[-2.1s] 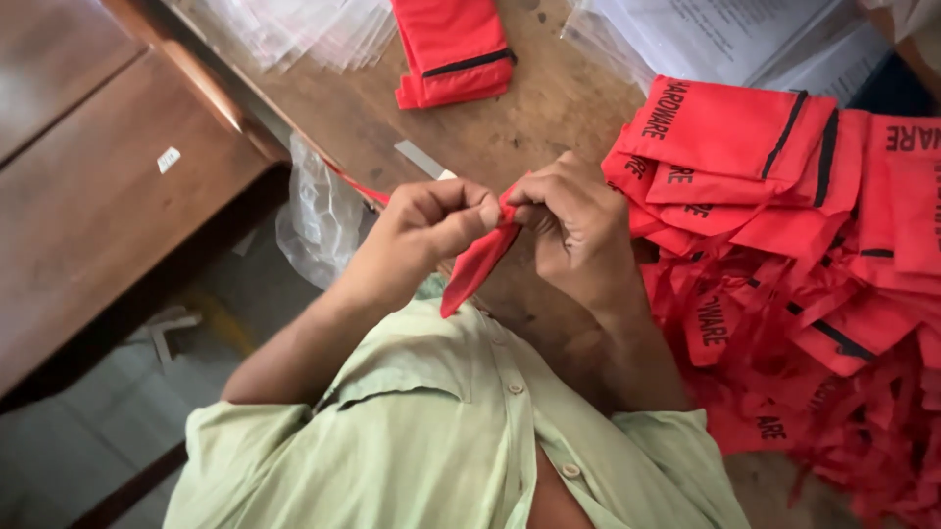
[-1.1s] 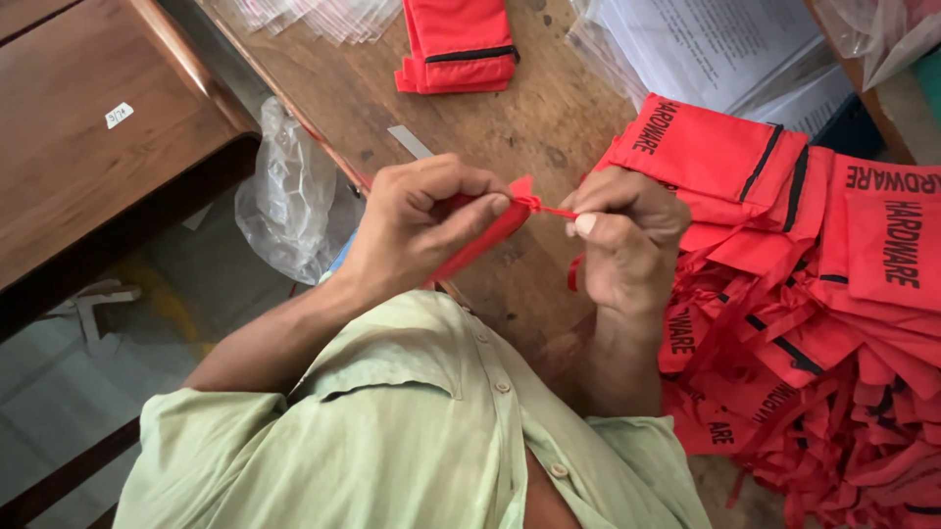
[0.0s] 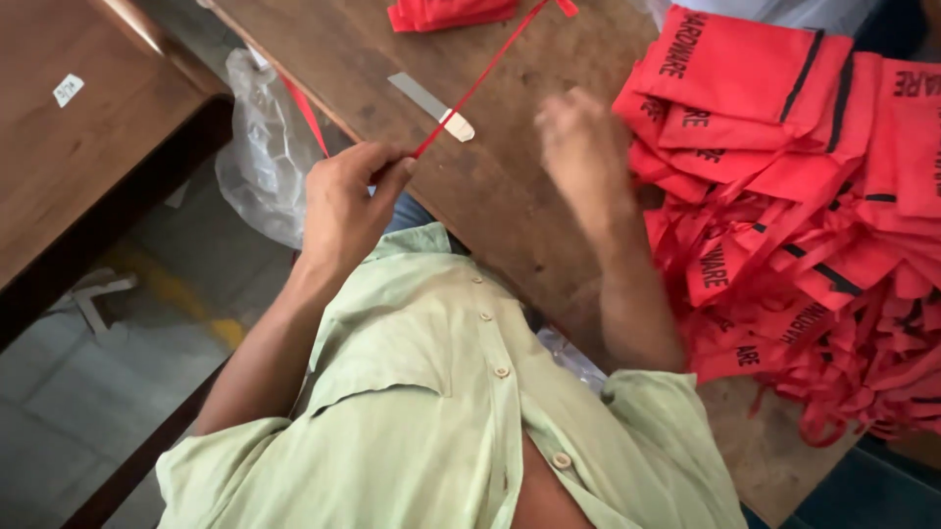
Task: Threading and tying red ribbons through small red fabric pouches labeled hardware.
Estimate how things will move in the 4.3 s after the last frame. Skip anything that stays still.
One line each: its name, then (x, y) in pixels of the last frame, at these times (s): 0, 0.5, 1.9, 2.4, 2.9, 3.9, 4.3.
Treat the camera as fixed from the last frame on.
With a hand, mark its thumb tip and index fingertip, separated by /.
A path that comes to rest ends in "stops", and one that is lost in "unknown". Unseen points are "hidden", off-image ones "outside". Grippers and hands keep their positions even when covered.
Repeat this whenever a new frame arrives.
red HARDWARE pouch: hidden hidden hidden outside (592, 20) (760, 120) (760, 120)
red HARDWARE pouch: hidden hidden hidden hidden hidden outside (474, 81)
blade with taped handle: (432, 106) hidden (595, 178) (563, 198) stops
long red ribbon: (426, 144) (447, 183) (409, 140) (302, 131) (370, 140) (414, 183) (498, 219)
left hand: (410, 166)/(407, 154) (428, 195)/(437, 195) (381, 157)/(338, 74) (305, 157)/(248, 113) (364, 163)/(349, 118) (405, 204)/(408, 178) (478, 229)/(476, 232)
right hand: (544, 116)/(549, 117) (480, 155)/(490, 144) (601, 207)/(599, 200) (525, 29)/outside unknown

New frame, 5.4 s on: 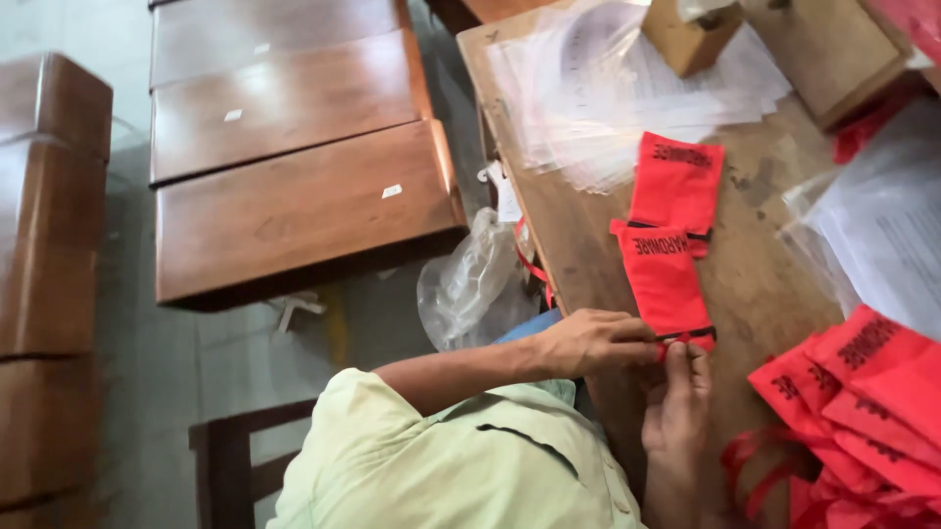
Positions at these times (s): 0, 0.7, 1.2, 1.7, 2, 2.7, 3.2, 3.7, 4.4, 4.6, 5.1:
red HARDWARE pouch: (665, 282) (662, 285) (667, 274) (671, 261) (668, 260) (667, 260) (671, 266) (670, 270) (668, 270) (671, 272) (675, 277)
long red ribbon: (662, 350) (655, 343) (651, 337) (673, 319) (670, 318) (663, 317) (640, 362) (629, 368) (638, 356) (643, 351) (646, 348)
left hand: (628, 362)/(652, 348) (628, 344)/(646, 340) (626, 342)/(642, 331) (639, 328)/(647, 323) (634, 332)/(645, 323) (635, 329)/(642, 324) (636, 329)/(649, 318) (631, 329)/(647, 324) (634, 336)/(643, 328) (638, 337)/(646, 329) (641, 329)/(648, 325)
right hand: (680, 351)/(674, 347) (679, 346)/(673, 342) (675, 336)/(668, 333) (679, 324)/(672, 324) (678, 322)/(670, 323) (673, 323)/(667, 321) (655, 361)/(636, 364) (642, 352)/(625, 357) (628, 362)/(655, 351) (643, 361)/(658, 357) (652, 360)/(660, 358)

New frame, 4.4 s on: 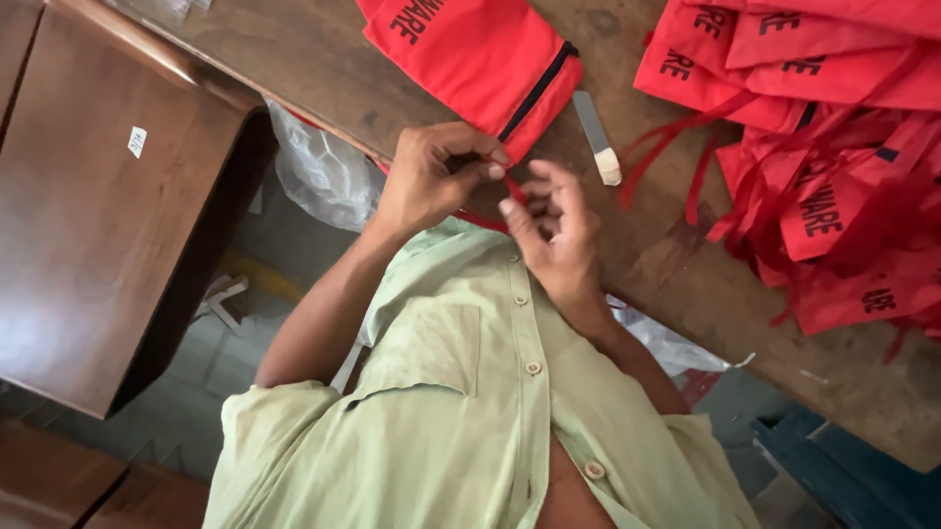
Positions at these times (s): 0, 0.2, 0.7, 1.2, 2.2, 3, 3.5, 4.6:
red HARDWARE pouch: (478, 62) (481, 62) (490, 64) (495, 58) (502, 59) (455, 110) (380, 166) (385, 224)
long red ribbon: (513, 191) (514, 182) (516, 177) (516, 178) (505, 220) (491, 191) (376, 167) (359, 145)
left hand: (495, 172)/(497, 157) (500, 170)/(502, 154) (499, 156)/(505, 143) (489, 151)/(501, 138) (504, 167)/(491, 158) (465, 192)/(485, 179) (372, 207)/(367, 167) (367, 171)/(376, 152)
right hand: (507, 205)/(530, 168) (522, 193)/(533, 178) (528, 186)/(536, 180) (523, 186)/(532, 183) (511, 181)/(516, 149) (496, 150)/(491, 134) (400, 169)/(394, 164) (387, 153)/(358, 120)

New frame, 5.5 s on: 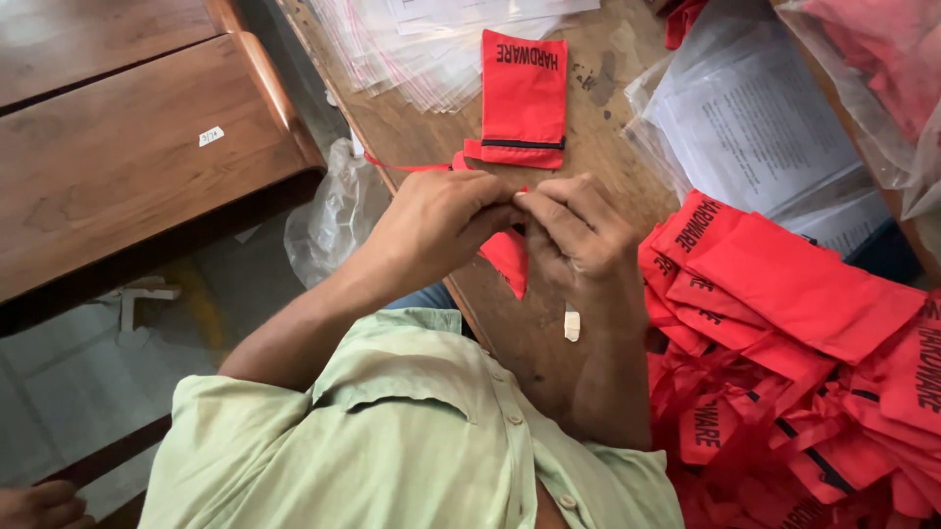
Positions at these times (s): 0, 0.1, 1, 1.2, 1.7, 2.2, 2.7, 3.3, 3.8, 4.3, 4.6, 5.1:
red HARDWARE pouch: (503, 253) (505, 253) (529, 254) (524, 249) (531, 224) (526, 222) (522, 215) (534, 252) (542, 279) (537, 189) (493, 223) (496, 229)
long red ribbon: (522, 193) (422, 170) (531, 193) (529, 185) (557, 188) (550, 188) (397, 226) (399, 237) (416, 218) (476, 206) (520, 197) (531, 190)
left hand: (511, 218)/(512, 198) (514, 221)/(509, 206) (510, 187)/(520, 199) (511, 185)/(522, 195) (515, 202)/(521, 192) (517, 202)/(524, 204) (538, 229)/(545, 207) (524, 237)/(542, 201) (521, 252)/(549, 246) (524, 211)/(535, 209) (505, 183)/(507, 203) (514, 186)/(522, 201)
right hand: (529, 212)/(523, 192) (531, 208)/(530, 191) (534, 198)/(550, 185) (536, 196)/(545, 185) (588, 189)/(590, 189) (582, 192)/(575, 188) (553, 220)/(556, 207) (563, 210)/(562, 203) (583, 224)/(573, 234) (529, 217)/(544, 197) (521, 208)/(545, 190) (537, 200)/(543, 187)

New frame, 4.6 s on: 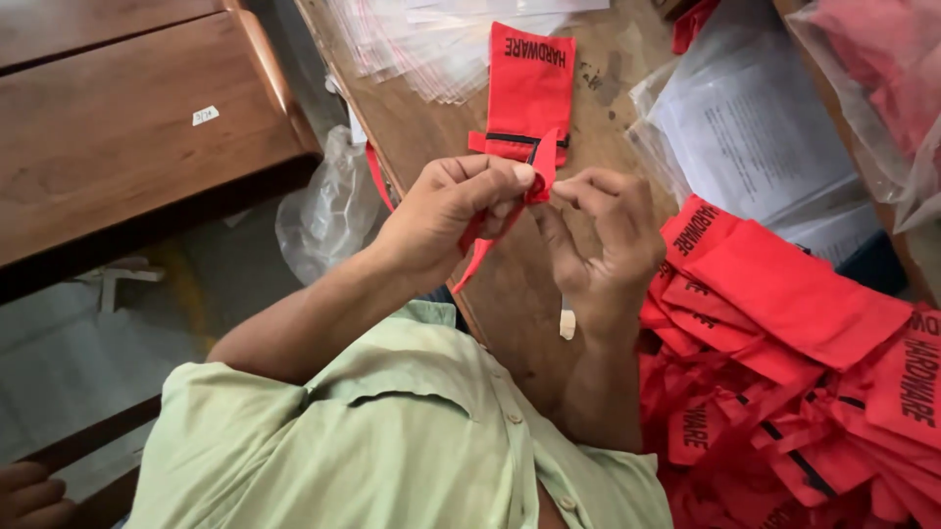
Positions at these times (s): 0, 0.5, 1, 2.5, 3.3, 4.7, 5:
red HARDWARE pouch: (507, 213) (509, 219) (513, 221) (697, 199) stops
blade with taped handle: (568, 319) (568, 319) (568, 319) (551, 263) (549, 327) (543, 322) (562, 333)
long red ribbon: (535, 188) (548, 182) (546, 200) (538, 272) (540, 306) (516, 310) (527, 312)
left hand: (521, 173)/(521, 194) (530, 176)/(537, 192) (530, 174)/(538, 180) (525, 279)/(532, 289) (520, 301)/(578, 265) (511, 304)/(533, 228) (519, 311)/(553, 307)
right hand: (535, 200)/(563, 183) (552, 193)/(562, 179) (568, 216)/(572, 210) (561, 292)/(562, 283) (557, 333)/(541, 327) (532, 331)/(519, 327) (542, 340)/(526, 335)

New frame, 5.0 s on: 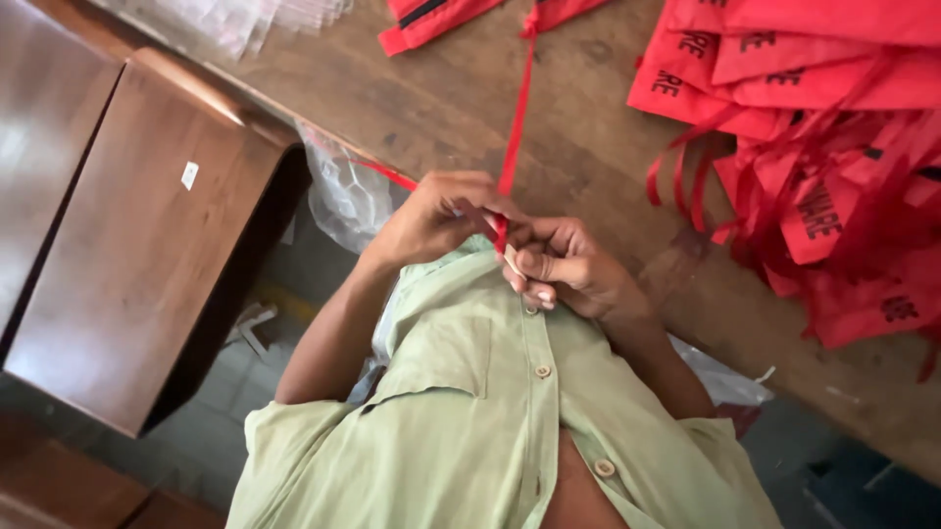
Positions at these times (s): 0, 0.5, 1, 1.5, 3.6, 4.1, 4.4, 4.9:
red HARDWARE pouch: (566, 10) (566, 10) (566, 10) (525, 8) hidden outside hidden outside
blade with taped handle: (510, 256) (530, 298) (571, 131) (541, 154) stops
long red ribbon: (500, 228) (482, 188) (342, 159) (470, 180) (412, 145) (287, 174) (293, 169) (284, 163)
left hand: (495, 230)/(523, 208) (476, 188)/(490, 171) (345, 157)/(294, 116) (471, 200)/(462, 181) (409, 168)/(411, 147) (372, 131)/(377, 117) (375, 134)/(382, 124) (372, 123)/(377, 116)
right hand: (525, 253)/(510, 253) (550, 288)/(539, 290) (589, 159)/(603, 133) (555, 95)/(595, 31) outside outside outside outside

